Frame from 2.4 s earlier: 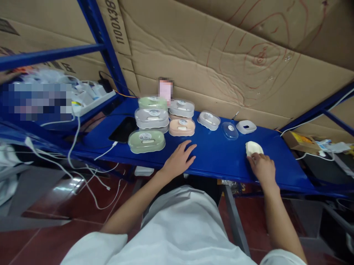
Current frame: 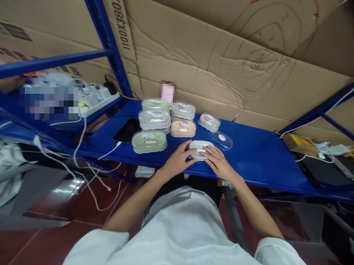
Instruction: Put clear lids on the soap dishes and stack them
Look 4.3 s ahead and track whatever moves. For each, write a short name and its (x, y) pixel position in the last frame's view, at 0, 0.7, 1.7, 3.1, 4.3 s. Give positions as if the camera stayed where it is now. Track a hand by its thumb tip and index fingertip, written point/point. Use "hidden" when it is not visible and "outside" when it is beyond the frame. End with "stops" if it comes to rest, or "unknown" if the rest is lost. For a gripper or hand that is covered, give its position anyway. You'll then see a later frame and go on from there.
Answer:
cream soap dish base: (200, 153) (201, 154) (201, 155) (208, 119) (208, 123)
gray slotted soap dish insert: (201, 149) (201, 151) (201, 153) (208, 116) (208, 121)
clear lid with round sticker: (222, 140) (201, 149) (201, 151) (208, 115) (208, 120)
left hand: (195, 160)/(197, 151) (196, 161)/(195, 140) (196, 160)/(196, 142) (194, 158)/(198, 147) (190, 145)/(194, 143)
right hand: (208, 161)/(201, 152) (215, 154)/(209, 144) (205, 164)/(205, 147) (209, 125)/(215, 111) (221, 134)/(219, 129)

